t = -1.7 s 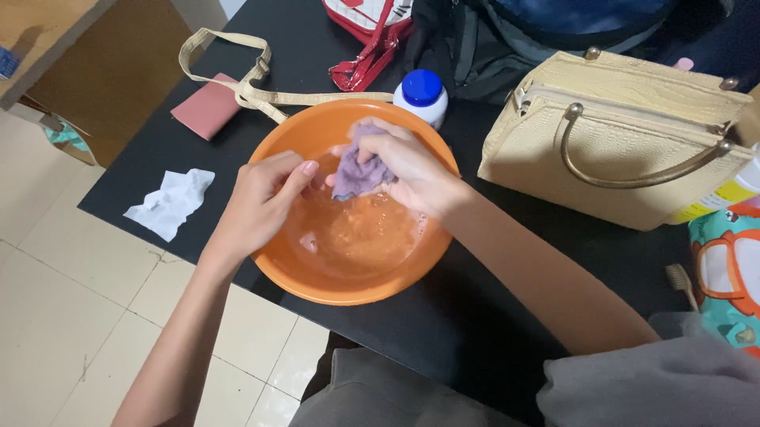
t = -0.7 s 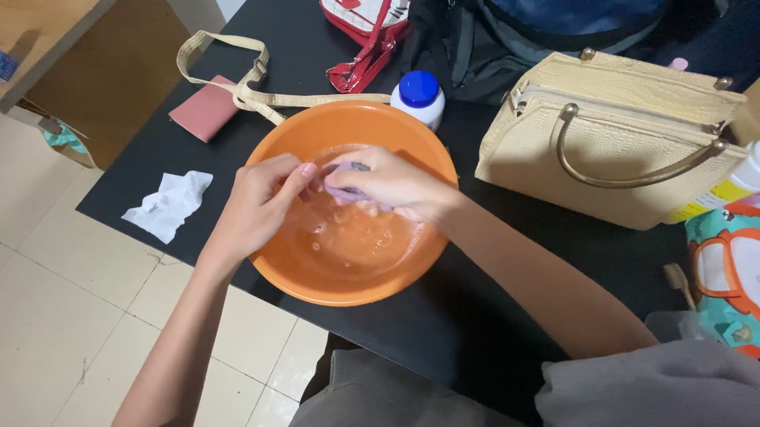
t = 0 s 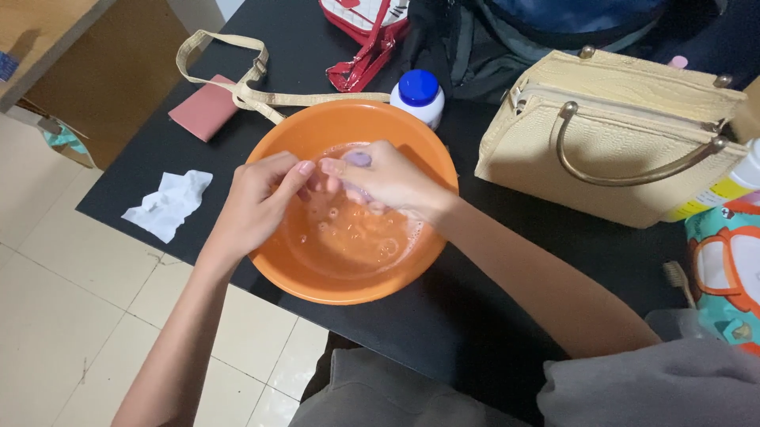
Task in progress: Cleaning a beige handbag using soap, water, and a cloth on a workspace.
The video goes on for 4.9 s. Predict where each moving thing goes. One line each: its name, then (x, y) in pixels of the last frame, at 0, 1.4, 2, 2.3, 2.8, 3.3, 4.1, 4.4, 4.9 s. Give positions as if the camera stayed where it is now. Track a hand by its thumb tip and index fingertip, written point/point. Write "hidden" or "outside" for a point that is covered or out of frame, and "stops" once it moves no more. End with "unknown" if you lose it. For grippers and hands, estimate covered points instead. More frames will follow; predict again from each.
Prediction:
purple and grey cloth: (357, 166) (371, 160) (376, 159) (376, 158) (354, 146) (371, 139) (369, 148) (367, 148) (344, 66)
left hand: (309, 161)/(319, 192) (311, 162)/(319, 192) (311, 161)/(320, 190) (310, 161)/(320, 190) (302, 155)/(310, 179) (310, 162)/(314, 186) (314, 169)/(321, 184) (314, 172)/(320, 182) (234, 72)/(208, 60)
right hand: (322, 159)/(331, 185) (330, 128)/(356, 180) (356, 117)/(376, 165) (357, 114)/(375, 163) (338, 131)/(348, 104) (339, 111)/(326, 114) (359, 115)/(379, 160) (360, 117)/(378, 163) (311, 66)/(304, 29)

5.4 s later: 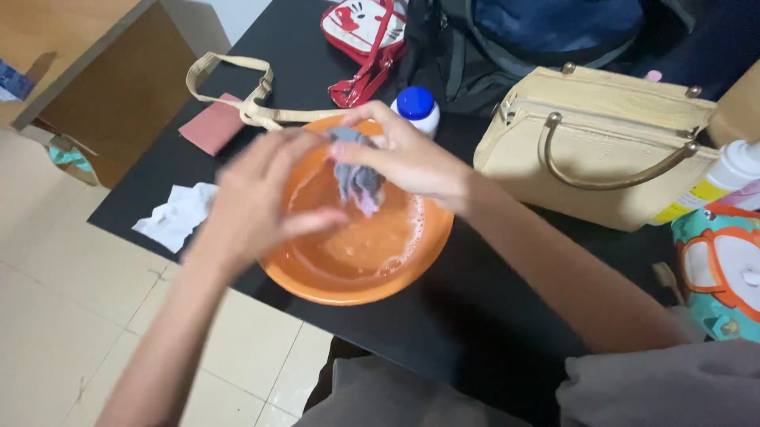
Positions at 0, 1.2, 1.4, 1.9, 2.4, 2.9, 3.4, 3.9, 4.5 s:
purple and grey cloth: (355, 170) (286, 155) (318, 154) (326, 146) (339, 153) (342, 155) (336, 138) stops
left hand: (348, 219)/(323, 140) (316, 125)/(328, 130) (353, 140)/(339, 94) (329, 95)/(351, 155) (345, 99)/(361, 150) (353, 106)/(344, 161) (353, 84)/(349, 129) (348, 101)/(332, 155) (337, 99)/(335, 146)
right hand: (331, 152)/(335, 129) (412, 173)/(400, 170) (413, 185)/(399, 181) (402, 192)/(393, 184) (416, 167)/(406, 162) (404, 177)/(398, 168) (405, 176)/(395, 171) (398, 175)/(389, 173) (390, 175)/(385, 175)

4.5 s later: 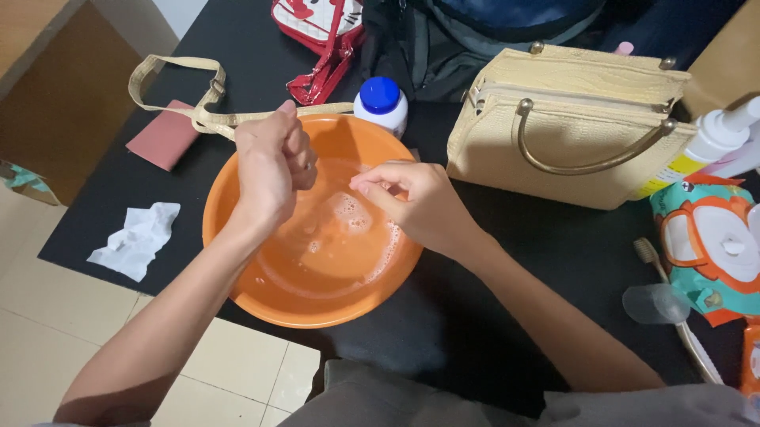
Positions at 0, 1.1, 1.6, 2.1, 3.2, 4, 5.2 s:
purple and grey cloth: (289, 154) (229, 155) (403, 150) (439, 167) (502, 243) (529, 245) hidden
orange plastic basin: (313, 221) (313, 221) (313, 221) (313, 221) (317, 219) (228, 220) (197, 218)
left hand: (289, 106)/(293, 159) (260, 187)/(229, 132) (192, 183)/(232, 177) (326, 177)/(313, 168) (254, 262)/(232, 219) (172, 305)/(127, 238) (488, 167)/(550, 149)
right hand: (358, 184)/(352, 183) (292, 219)/(290, 154) (418, 163)/(424, 137) (447, 180)/(456, 169) (533, 232)/(523, 210) (614, 237)/(540, 211) (742, 403)/(713, 351)

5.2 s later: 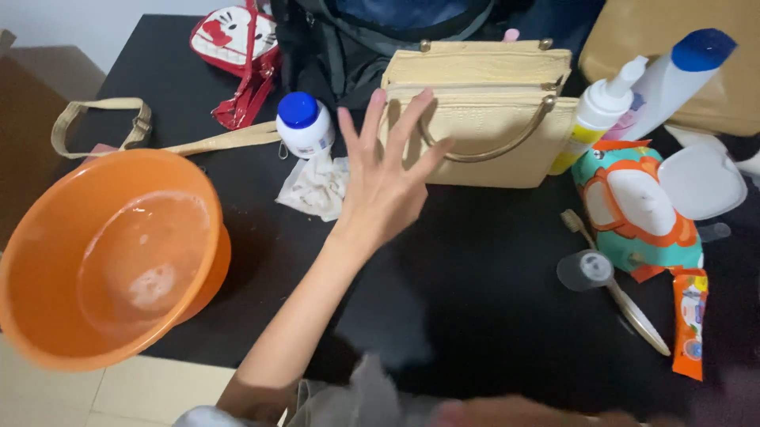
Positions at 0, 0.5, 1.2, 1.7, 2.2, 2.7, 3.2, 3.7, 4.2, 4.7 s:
purple and grey cloth: hidden (631, 194) (505, 84) (479, 111) (500, 125) (462, 176) (516, 223) (512, 227) (510, 242) (533, 245)
left hand: (398, 165)/(444, 140) (450, 94)/(435, 58) (449, 112)/(430, 31) (438, 110)/(420, 27) (413, 120)/(395, 47) (458, 218)/(437, 106) (422, 155)/(391, 83) (446, 118)/outside (448, 94)/(429, 11) (446, 112)/(427, 46)
right hand: (653, 349)/(627, 304) (584, 219)/(587, 214) (515, 94)/(518, 109) (425, 92)/(457, 112) (499, 115)/(492, 140) (475, 203)/(438, 205) (575, 228)/(556, 196) (531, 237)/(533, 192) (529, 247)/(526, 206) (556, 257)/(545, 202)

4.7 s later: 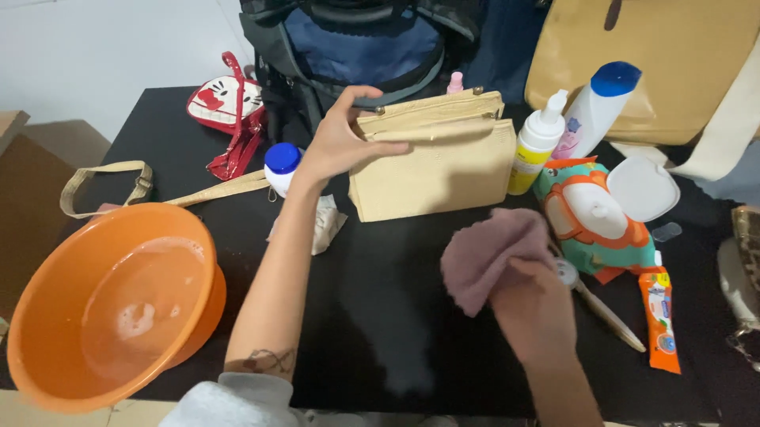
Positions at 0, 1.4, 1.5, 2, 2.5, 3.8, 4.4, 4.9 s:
purple and grey cloth: (493, 255) (577, 237) (558, 223) (405, 268) (378, 276) (453, 209) (449, 201) (346, 201)
beige handbag with gold handles: (432, 157) (427, 249) (425, 251) (427, 250) (425, 250) (418, 244) (410, 239) (412, 237)
left hand: (404, 149)/(383, 97) (388, 311)/(391, 326) (391, 313)/(395, 323) (402, 391)/(400, 343) (406, 391)/(397, 341) (387, 380)/(404, 343) (375, 373)/(404, 342) (381, 373)/(404, 338)
right hand: (511, 263)/(500, 217) (568, 261)/(566, 260) (536, 255)/(535, 242) (377, 318)/(378, 257) (364, 342)/(364, 262) (414, 278)/(436, 195) (395, 263)/(432, 179) (311, 278)/(335, 192)

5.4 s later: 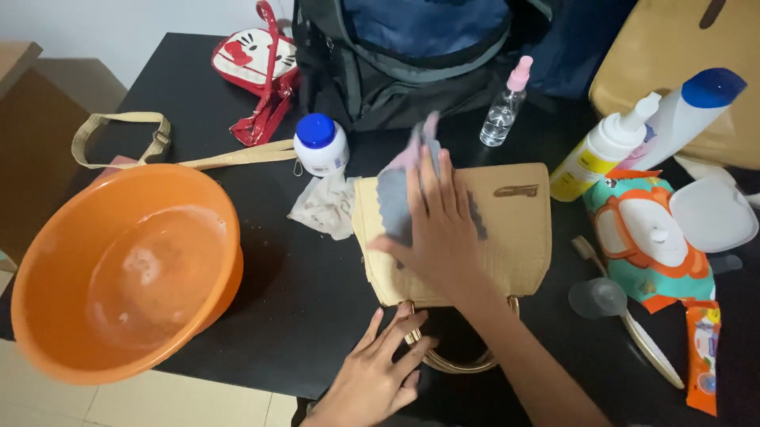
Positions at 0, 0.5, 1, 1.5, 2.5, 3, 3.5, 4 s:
purple and grey cloth: (422, 190) (517, 181) (503, 206) (468, 255) (480, 277) (708, 319) (726, 322) (520, 233)
beige handbag with gold handles: (452, 235) (447, 236) (448, 235) (447, 235) (447, 232) (457, 232) (471, 310) (446, 230)
left hand: (413, 369)/(430, 344) (406, 370)/(429, 342) (404, 372)/(428, 343) (402, 372)/(426, 344) (432, 372)/(431, 343) (467, 350)/(447, 347) (520, 150)/(481, 184) (423, 106)/(418, 143)
right hand: (373, 250)/(412, 181) (458, 240)/(519, 171) (424, 247)/(486, 195) (409, 310)/(456, 252) (523, 301)/(498, 286) (754, 357)/(748, 304) (698, 371)/(736, 338) (483, 290)/(502, 234)

